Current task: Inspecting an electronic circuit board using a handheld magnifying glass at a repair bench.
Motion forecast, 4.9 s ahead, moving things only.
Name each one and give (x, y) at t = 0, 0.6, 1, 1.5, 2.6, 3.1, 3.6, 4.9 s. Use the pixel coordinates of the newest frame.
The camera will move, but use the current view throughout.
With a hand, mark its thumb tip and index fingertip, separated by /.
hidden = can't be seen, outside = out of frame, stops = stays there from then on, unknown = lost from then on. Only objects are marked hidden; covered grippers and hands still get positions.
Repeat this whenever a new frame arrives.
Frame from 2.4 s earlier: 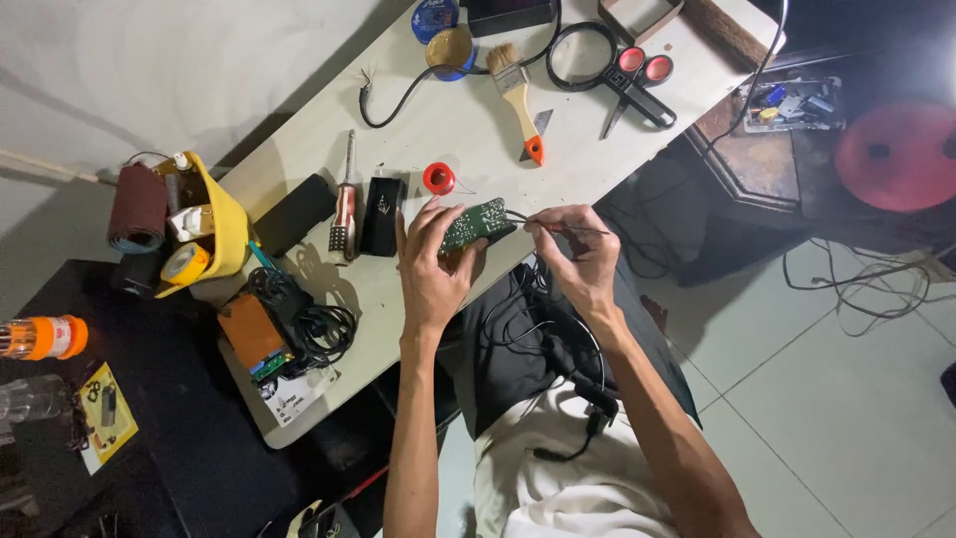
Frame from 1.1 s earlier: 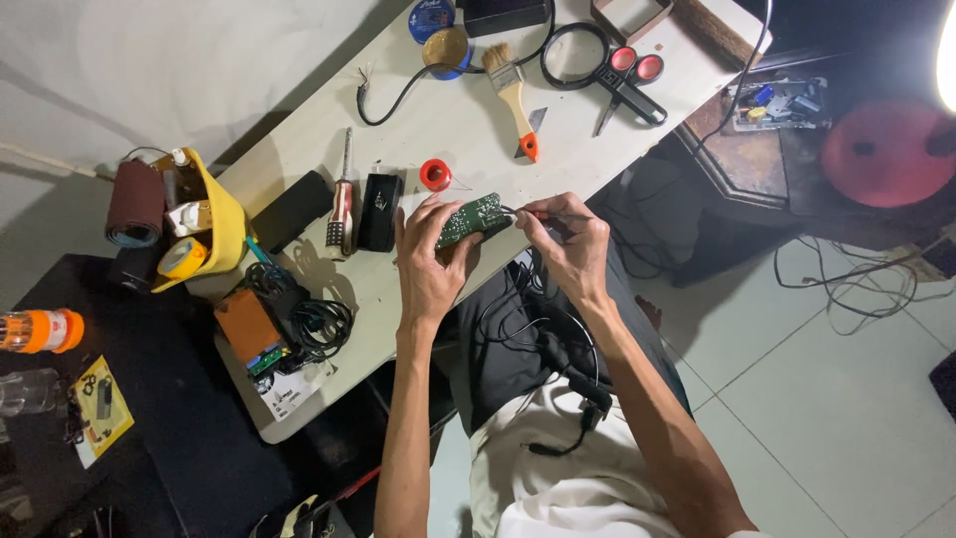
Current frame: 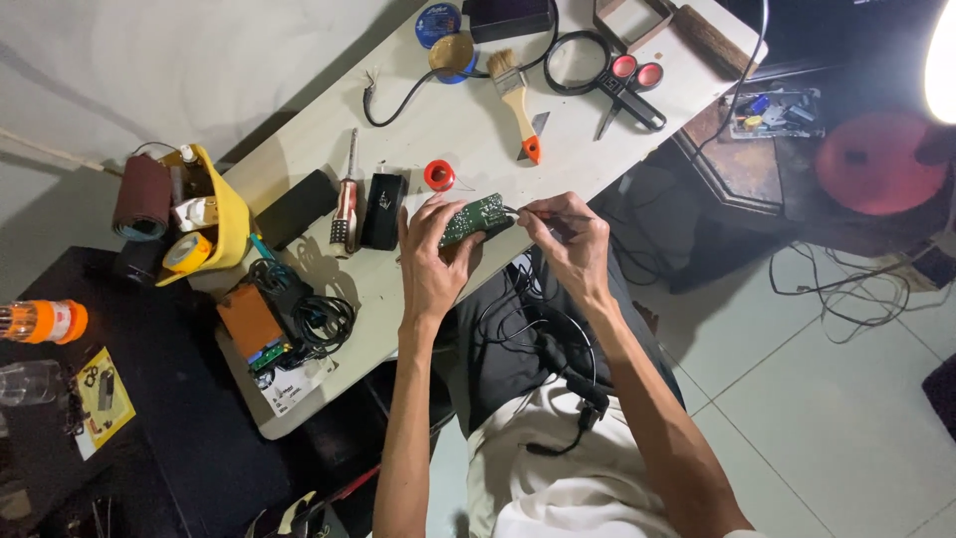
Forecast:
black magnifying glass: (578, 61) (578, 61) (578, 61) (578, 61) (485, 226) (493, 230) (495, 235) (508, 237)
thin black tweezers: (547, 217) (550, 215) (550, 217) (610, 161) hidden (547, 244) (594, 186) (553, 243)
left hand: (483, 232)/(464, 200) (482, 234)/(463, 202) (483, 234)/(464, 201) (487, 236)/(463, 201) (495, 268)/(502, 263) (498, 275)/(497, 264) (480, 264)/(490, 258) (496, 273)/(494, 266)
right hand: (520, 215)/(525, 206) (522, 217)/(527, 208) (525, 215)/(529, 208) (609, 166)/(580, 160) (525, 283)/(526, 272) (580, 233)/(549, 251) (608, 170)/(554, 200) (520, 237)/(534, 228)

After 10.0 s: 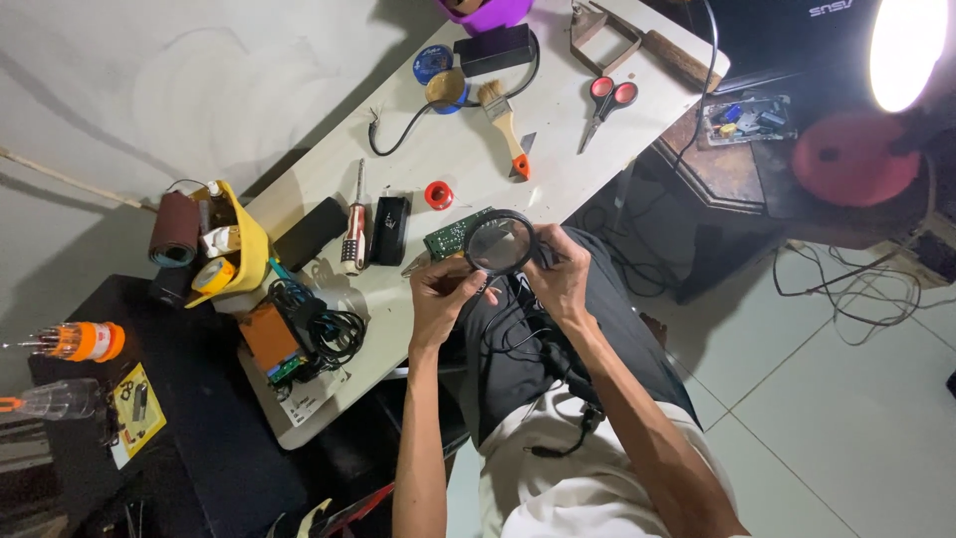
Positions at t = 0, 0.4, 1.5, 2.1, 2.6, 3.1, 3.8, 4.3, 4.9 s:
thin black tweezers: (542, 254) (543, 255) (542, 255) (541, 255) (541, 250) (542, 233) (545, 196) (538, 226) (540, 251)
right hand: (509, 242)/(525, 242) (505, 245)/(525, 245) (509, 244)/(520, 245) (507, 241)/(519, 240) (510, 241)/(522, 240) (512, 224)/(519, 217) (511, 212)/(517, 201) (511, 225)/(517, 212) (507, 234)/(517, 241)

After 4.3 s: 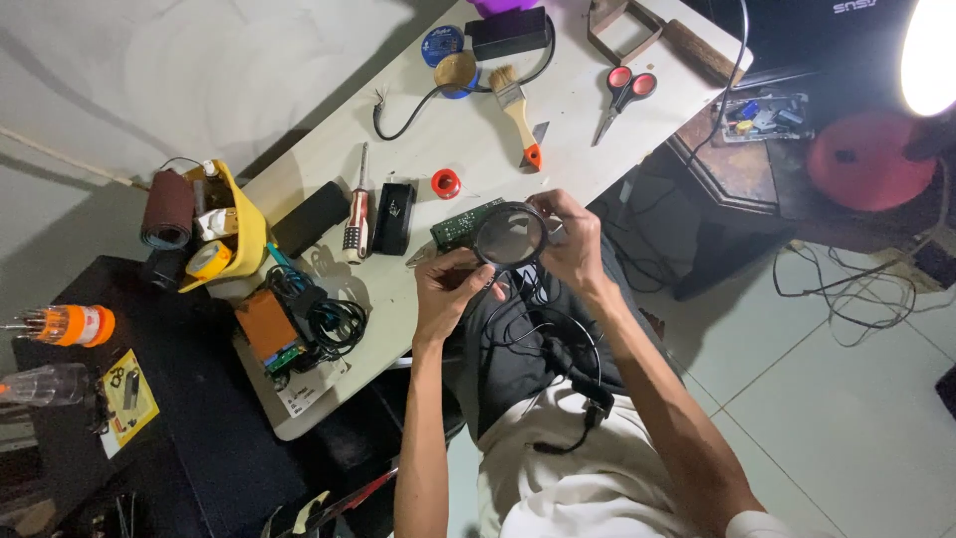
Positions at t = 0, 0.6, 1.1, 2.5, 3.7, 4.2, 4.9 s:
thin black tweezers: (553, 221) (555, 247) (555, 250) (558, 237) stops
right hand: (525, 218)/(531, 205) (522, 228)/(531, 236) (524, 233)/(531, 241) (527, 224)/(531, 227) stops

